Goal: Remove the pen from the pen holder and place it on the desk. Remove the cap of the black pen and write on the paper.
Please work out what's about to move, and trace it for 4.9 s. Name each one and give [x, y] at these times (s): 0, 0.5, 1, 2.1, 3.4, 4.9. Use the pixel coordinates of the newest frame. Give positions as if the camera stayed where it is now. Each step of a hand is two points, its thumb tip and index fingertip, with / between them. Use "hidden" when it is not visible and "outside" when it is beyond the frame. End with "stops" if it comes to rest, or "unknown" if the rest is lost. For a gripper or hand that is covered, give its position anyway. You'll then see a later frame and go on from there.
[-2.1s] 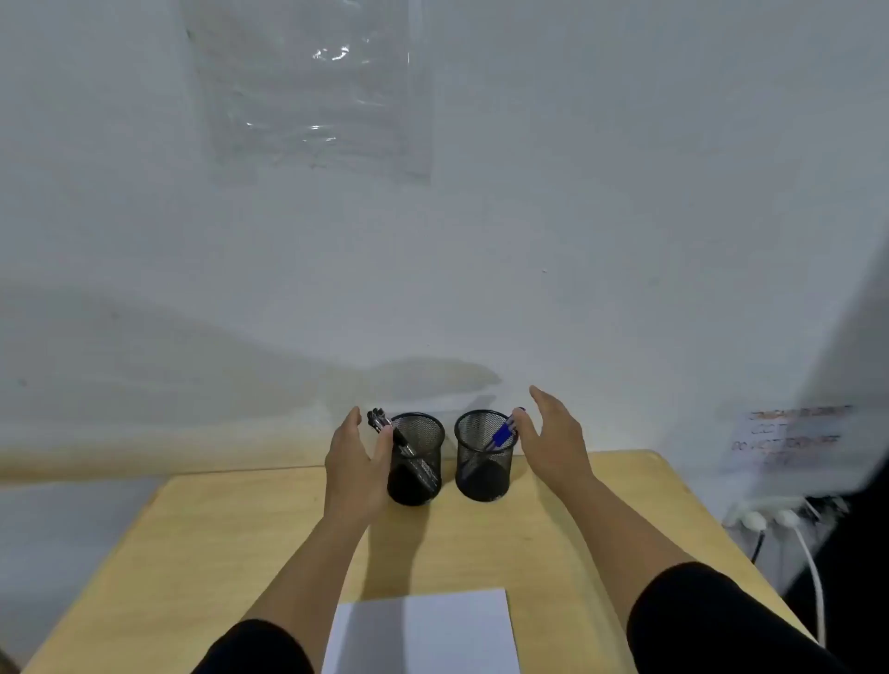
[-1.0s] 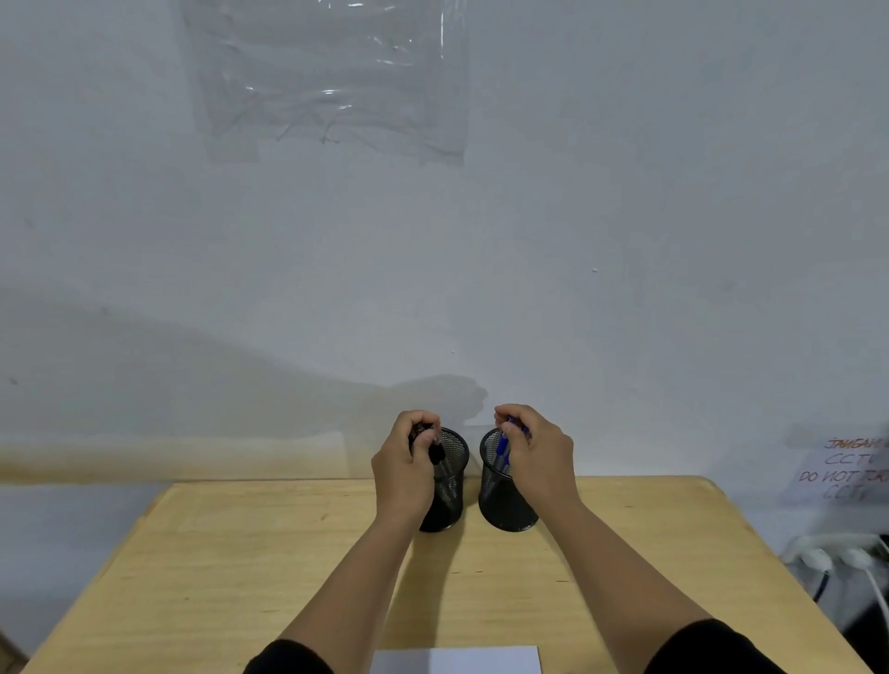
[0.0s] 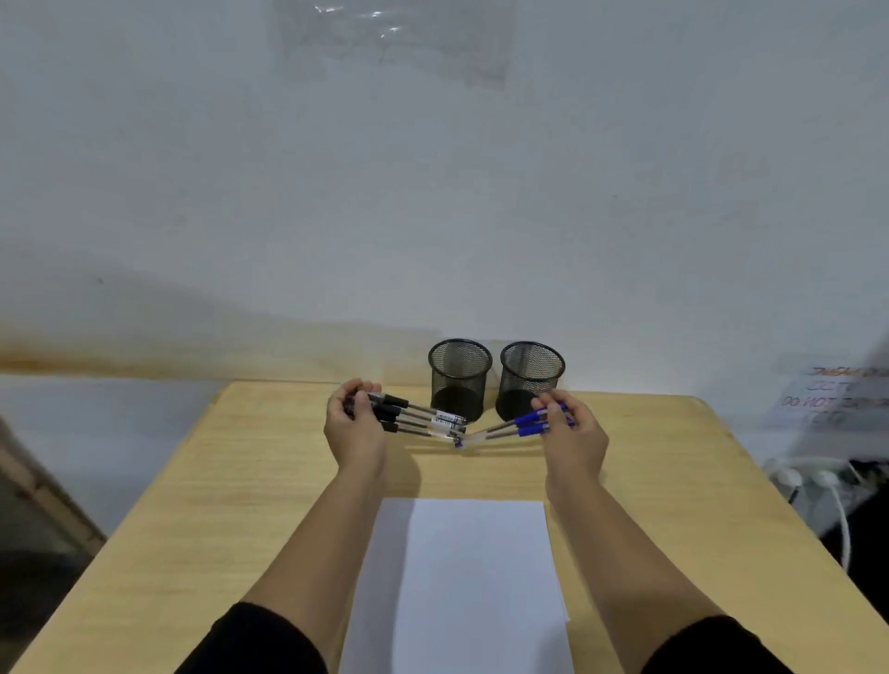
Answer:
black gel pen: [410, 431] [402, 468] [395, 473] [434, 467] [407, 564] [385, 581]
black gel pen: [411, 422] [402, 460] [392, 462] stops
black gel pen: [410, 416] [406, 451] [399, 452] stops
black gel pen with clear cap: [413, 407] [413, 436] [405, 426] stops
pair of blue gel pens: [517, 425] [500, 453] [496, 464] stops
black pen cap: hidden hidden [349, 476] [374, 470] [345, 503] [345, 503]
left hand: [357, 397]/[362, 383] [364, 434]/[364, 429] [363, 481]/[368, 465] [387, 466]/[393, 467] [363, 587]/[366, 566] [360, 586]/[365, 562]
right hand: [552, 407]/[548, 390] [528, 434]/[528, 427] [420, 461]/[421, 455] [404, 459]/[400, 476] [361, 598]/[358, 617] [348, 627]/[342, 651]

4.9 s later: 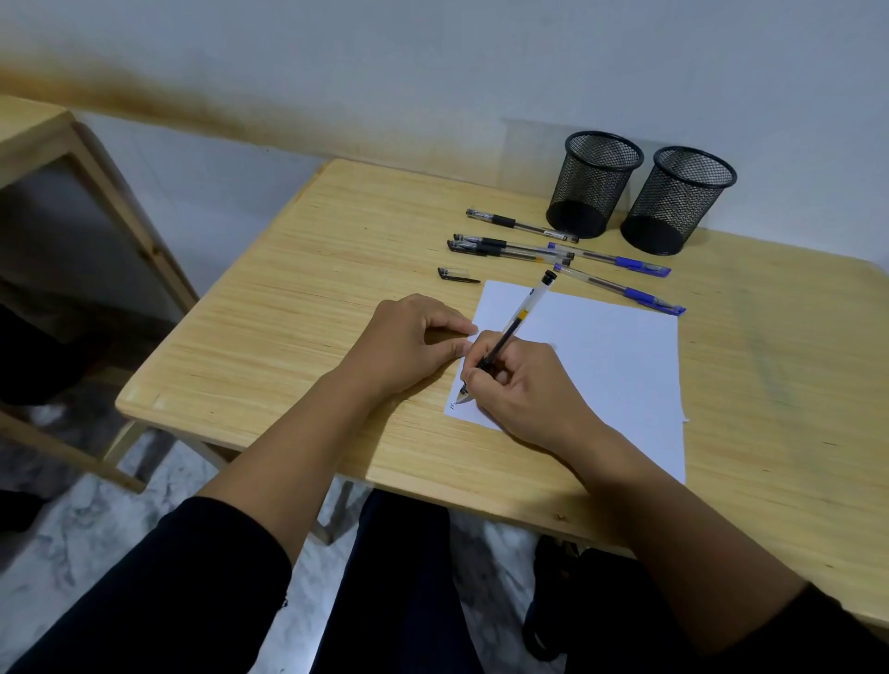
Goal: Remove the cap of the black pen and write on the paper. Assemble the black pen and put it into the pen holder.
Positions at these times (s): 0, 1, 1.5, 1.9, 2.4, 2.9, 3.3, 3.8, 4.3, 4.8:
black gel pen: [507, 335] [513, 328] [518, 327] [567, 313] [580, 288] [615, 229] [679, 217] [671, 222] [628, 266] [586, 255]
black pen cap: [457, 275] [457, 275] [457, 275] [457, 275] [459, 278] [504, 242] [541, 229] [544, 228] [542, 256] [554, 169]
left hand: [471, 344]/[477, 326] [473, 345]/[477, 326] [475, 344]/[477, 326] [458, 303]/[463, 286] [453, 276]/[453, 270] [504, 253]/[511, 237] [538, 237]/[547, 216] [546, 240]/[557, 221] [524, 264]/[542, 251] [549, 168]/[589, 128]
right hand: [464, 366]/[461, 379] [468, 360]/[463, 372] [471, 351]/[466, 364] [517, 319]/[503, 313] [545, 275]/[541, 266] [570, 227]/[572, 229] [624, 209]/[632, 211] [606, 217]/[612, 223] [577, 255]/[578, 255] [592, 245]/[585, 240]

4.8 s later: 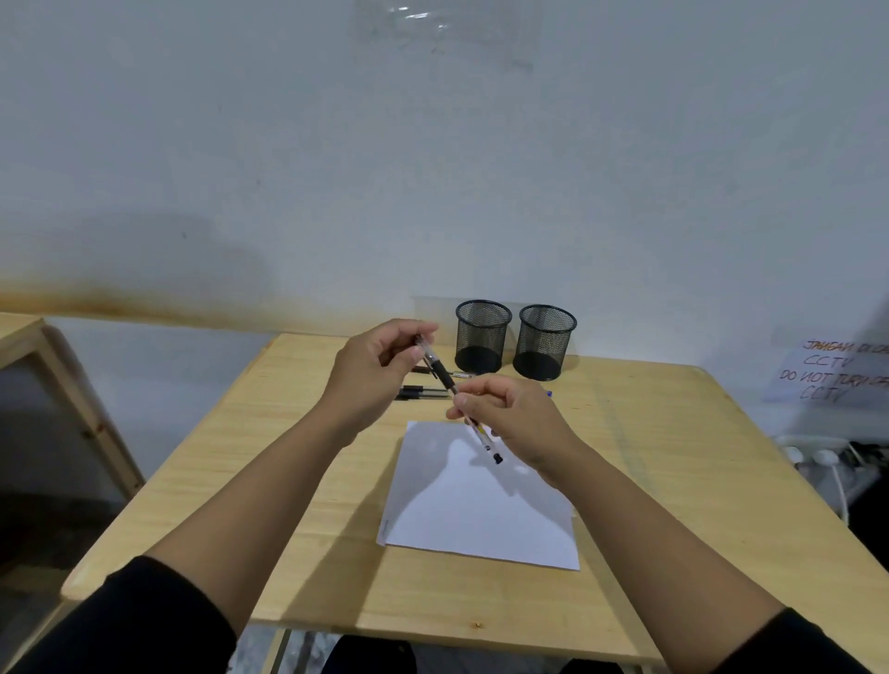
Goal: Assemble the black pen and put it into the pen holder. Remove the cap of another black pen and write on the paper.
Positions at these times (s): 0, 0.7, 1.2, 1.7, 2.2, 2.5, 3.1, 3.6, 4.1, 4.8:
black gel pen: [460, 399] [515, 262] [481, 317] [475, 322] stops
black gel pen: [425, 395] [425, 395] [425, 395] [425, 395] [426, 396] [427, 381] [452, 378] [482, 409] [481, 441] [426, 449]
black pen cap: [425, 349] [532, 227] [475, 286] [464, 293] stops
black pen cap: [387, 394] [387, 394] [387, 394] [390, 394] [393, 394] [388, 379] [401, 381] [370, 436] [363, 438] [363, 438]
left hand: [422, 348]/[440, 325] [485, 302]/[460, 286] [478, 316]/[461, 297] [441, 342]/[435, 330] [396, 398]/[402, 389] [394, 378]/[396, 376] [403, 380]/[412, 380] [373, 435]/[376, 436] [381, 460]/[390, 450] [387, 499]/[396, 478]
right hand: [458, 394]/[452, 392] [512, 255]/[518, 249] [476, 305]/[480, 302] [462, 323]/[461, 316] [429, 386]/[426, 382] [428, 370]/[421, 373] [421, 375]/[417, 378] [445, 400]/[441, 408] [438, 447]/[432, 445] [401, 478]/[397, 487]

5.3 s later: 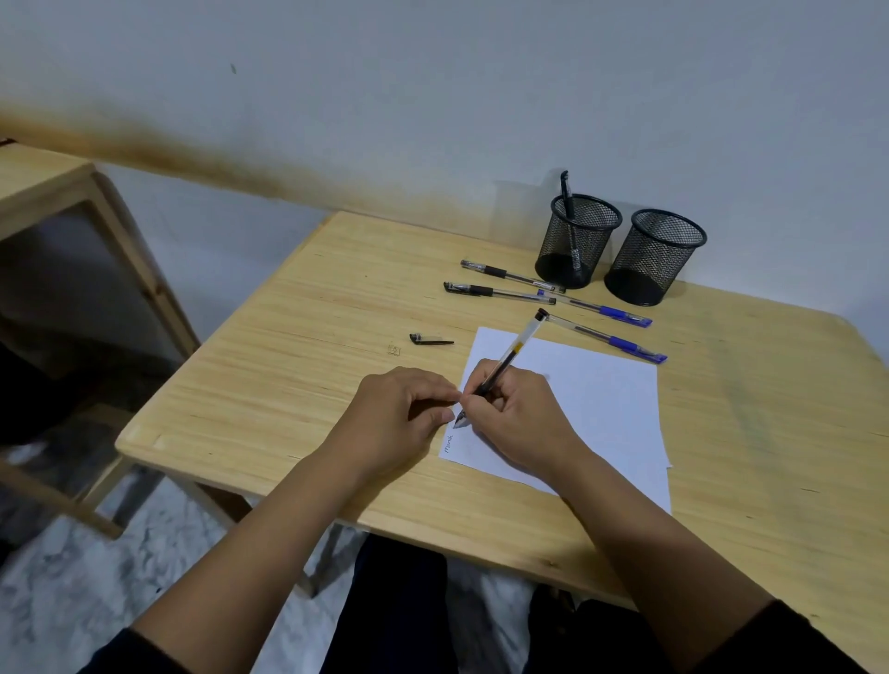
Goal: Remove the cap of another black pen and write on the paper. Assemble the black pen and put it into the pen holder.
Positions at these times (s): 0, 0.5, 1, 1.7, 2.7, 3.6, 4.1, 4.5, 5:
black gel pen: [500, 368] [505, 366] [507, 365] [507, 364] [551, 332] [597, 316] [552, 335] [604, 281] [641, 134]
black pen cap: [431, 339] [431, 339] [431, 339] [431, 339] [432, 344] [514, 322] [497, 303] [591, 213] [665, 79]
left hand: [452, 408]/[463, 390] [453, 410]/[462, 390] [453, 408]/[462, 390] [453, 409]/[462, 389] [428, 340]/[430, 336] [504, 321]/[520, 316] [480, 292]/[498, 293] [583, 202]/[599, 163] [586, 196]/[560, 178]
right hand: [465, 396]/[460, 406] [468, 393]/[463, 403] [470, 392]/[465, 402] [470, 388]/[465, 397] [514, 328]/[506, 332] [547, 310]/[554, 323] [583, 335]/[563, 332] [599, 273]/[593, 269] [641, 128]/[639, 130]

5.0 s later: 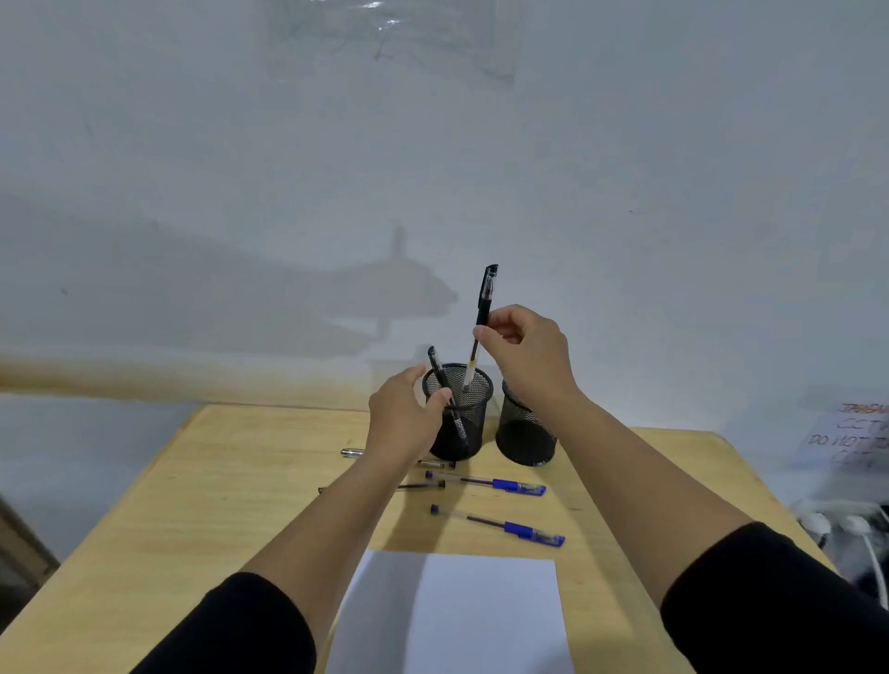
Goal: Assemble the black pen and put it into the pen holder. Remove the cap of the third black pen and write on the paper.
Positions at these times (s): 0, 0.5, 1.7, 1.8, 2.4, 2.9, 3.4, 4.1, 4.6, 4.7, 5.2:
black gel pen: [481, 327] [458, 377] [453, 392] stops
black gel pen: [394, 486] [394, 486] [386, 486] [380, 477] [408, 511] [449, 581] [444, 604] [379, 587] stops
black pen cap: [489, 279] [452, 340] [436, 355] stops
black pen cap: [331, 493] [331, 493] [335, 487] [323, 480] [335, 522] [292, 592] [285, 623] stops
left hand: [445, 384]/[422, 362] [449, 392]/[437, 373] [330, 480]/[336, 478] [317, 476]/[327, 474] [330, 516]/[348, 512] [287, 598]/[300, 591] outside/[327, 666] outside stops
right hand: [478, 324]/[479, 323] [456, 378]/[460, 371] [380, 479]/[375, 470] [370, 477]/[369, 472] [361, 513]/[359, 526] [392, 578]/[387, 597] [388, 651]/[375, 655] [340, 646]/[327, 668] stops

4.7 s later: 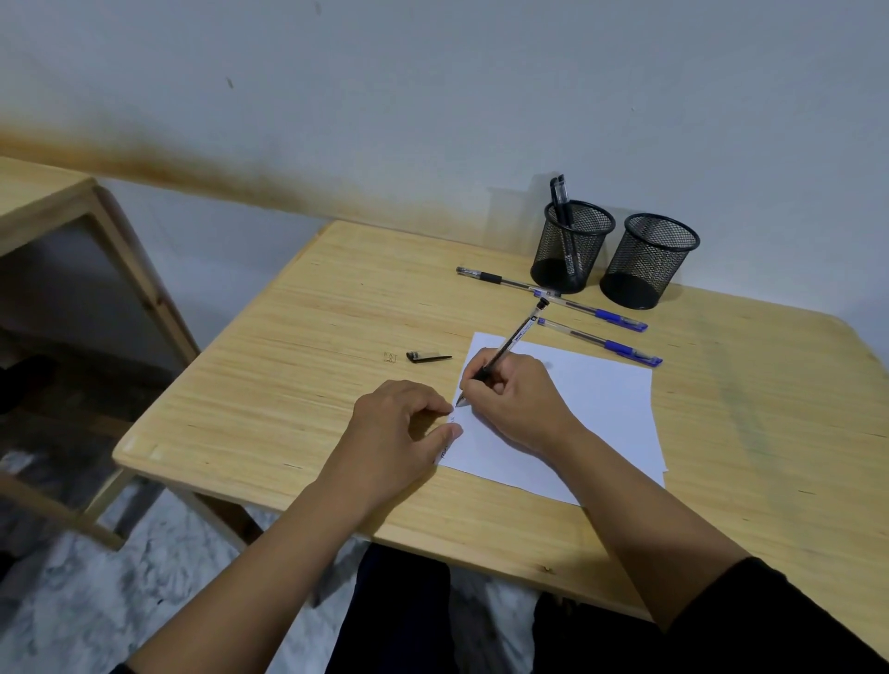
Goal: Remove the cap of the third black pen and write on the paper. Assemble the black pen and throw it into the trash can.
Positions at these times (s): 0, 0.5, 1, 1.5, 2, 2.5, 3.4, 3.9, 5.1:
black gel pen: [501, 353] [505, 350] [506, 349] [513, 343] [553, 335] [575, 322] [546, 344] [596, 334] outside
black pen cap: [428, 357] [428, 357] [428, 357] [428, 357] [432, 355] [487, 333] [466, 325] [550, 268] outside
left hand: [459, 425]/[453, 405] [461, 427]/[453, 405] [459, 426]/[453, 404] [457, 425]/[452, 409] [424, 356]/[427, 354] [479, 332]/[492, 328] [455, 319]/[472, 322] [543, 266]/[551, 217] outside
right hand: [468, 384]/[460, 391] [468, 381]/[462, 388] [469, 376]/[461, 383] [475, 369]/[468, 374] [520, 333]/[508, 328] [539, 320]/[540, 326] [564, 345]/[557, 343] [562, 301]/[553, 293] outside

